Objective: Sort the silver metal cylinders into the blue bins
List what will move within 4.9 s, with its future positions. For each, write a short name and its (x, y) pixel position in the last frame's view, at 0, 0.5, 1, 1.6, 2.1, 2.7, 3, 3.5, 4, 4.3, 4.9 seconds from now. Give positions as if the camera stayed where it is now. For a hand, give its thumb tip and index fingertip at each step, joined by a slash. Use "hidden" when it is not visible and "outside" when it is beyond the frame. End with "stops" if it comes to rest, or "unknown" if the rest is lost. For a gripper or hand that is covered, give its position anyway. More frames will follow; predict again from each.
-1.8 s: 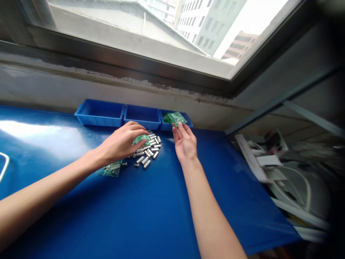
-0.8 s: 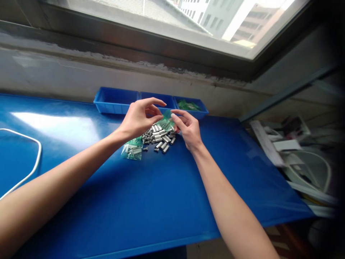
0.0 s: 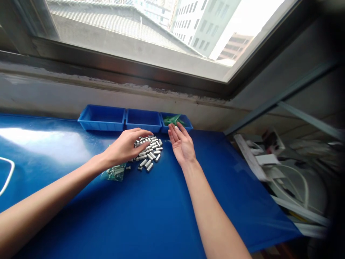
green plastic bag of metal parts: (114, 173) (114, 173) (121, 157) (141, 139) (151, 142) (174, 121) (174, 121) hidden hidden hidden hidden
green plastic bag of metal parts: (117, 158) (117, 158) (120, 149) (137, 141) (144, 146) (144, 145) (143, 139) (156, 127) (170, 120) stops
left hand: (151, 143)/(154, 136) (128, 158)/(130, 143) (119, 157)/(126, 138) (139, 139)/(141, 131) (143, 136)/(150, 128) (148, 151)/(149, 134) (150, 143)/(151, 133) (150, 139)/(152, 121) (151, 145)/(158, 134) (144, 139)/(151, 137) (112, 140)/(122, 137)
right hand: (175, 127)/(178, 125) (147, 143)/(147, 137) (119, 166)/(125, 154) (145, 143)/(153, 135) (157, 139)/(159, 137) (180, 126)/(183, 124) (168, 129)/(166, 128) (162, 132)/(163, 132) (175, 120)/(178, 116) (166, 122)/(166, 123) (148, 140)/(155, 132)

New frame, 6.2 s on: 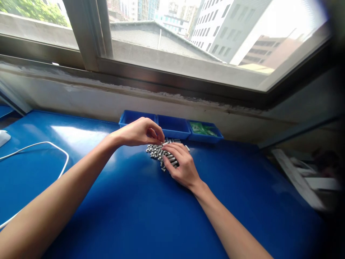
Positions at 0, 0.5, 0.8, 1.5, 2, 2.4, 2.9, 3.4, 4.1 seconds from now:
left hand: (161, 142)/(163, 143) (147, 120)/(150, 120) (151, 129)/(154, 129) (146, 146)/(151, 147) (154, 144)/(156, 145) (155, 125)/(153, 124) (151, 145)/(155, 142) (147, 146)/(153, 146) (161, 143)/(160, 143)
right hand: (165, 156)/(162, 149) (169, 152)/(165, 145) stops

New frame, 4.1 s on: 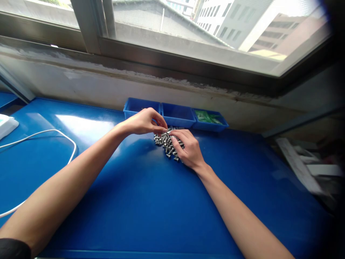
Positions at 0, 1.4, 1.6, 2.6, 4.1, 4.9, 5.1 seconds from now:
left hand: (167, 130)/(166, 130) (152, 131)/(158, 133) (155, 130)/(162, 131) (158, 119)/(161, 119) (156, 130)/(163, 126) (157, 136)/(157, 135) (162, 134)/(160, 132)

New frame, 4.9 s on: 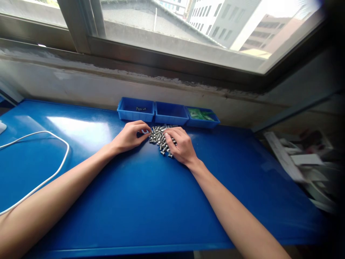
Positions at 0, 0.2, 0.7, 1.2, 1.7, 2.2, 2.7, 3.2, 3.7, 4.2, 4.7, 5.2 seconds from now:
small metal screw: hidden (151, 131) (143, 108) hidden hidden hidden hidden hidden hidden hidden hidden hidden
small metal screw: hidden hidden hidden hidden (149, 131) (147, 128) (139, 107) hidden hidden hidden hidden hidden
small metal screw: hidden hidden hidden hidden hidden hidden hidden hidden hidden hidden (153, 148) (149, 141)
left hand: (151, 134)/(151, 133) (155, 131)/(154, 130) (145, 107)/(142, 108) (150, 132)/(153, 128) (149, 134)/(151, 132) (148, 129)/(149, 129) (140, 103)/(139, 107) (152, 134)/(155, 131) (150, 135)/(152, 135) (151, 134)/(154, 133) (147, 134)/(151, 134) (149, 141)/(150, 139)

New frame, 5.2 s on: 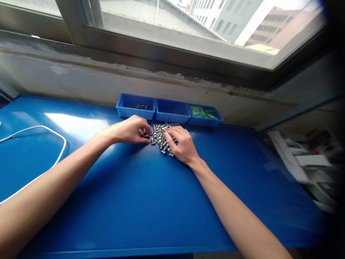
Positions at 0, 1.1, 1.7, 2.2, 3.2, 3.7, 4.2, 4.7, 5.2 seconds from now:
small metal screw: hidden hidden hidden hidden hidden hidden (151, 132) (148, 109) hidden
left hand: (149, 140)/(150, 137) (153, 124)/(155, 121) (151, 133)/(154, 132) (153, 112)/(149, 107) (152, 132)/(156, 130) (152, 133)/(156, 128) (154, 132)/(157, 125) (151, 112)/(148, 108) (152, 119)/(156, 117)

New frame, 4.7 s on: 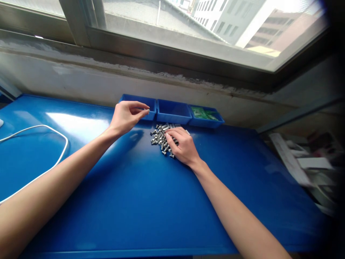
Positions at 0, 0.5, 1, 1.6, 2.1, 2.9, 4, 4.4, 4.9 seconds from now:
small metal screw: hidden hidden hidden hidden (154, 131) (148, 106) hidden hidden hidden
small metal screw: hidden hidden hidden hidden hidden hidden hidden (159, 127) (144, 106)
left hand: (152, 113)/(149, 109) (153, 120)/(157, 118) (153, 133)/(157, 133) (153, 131)/(157, 132) (151, 132)/(156, 132) (150, 109)/(148, 107) (151, 131)/(157, 129) (158, 129)/(158, 126) (148, 108)/(144, 106)

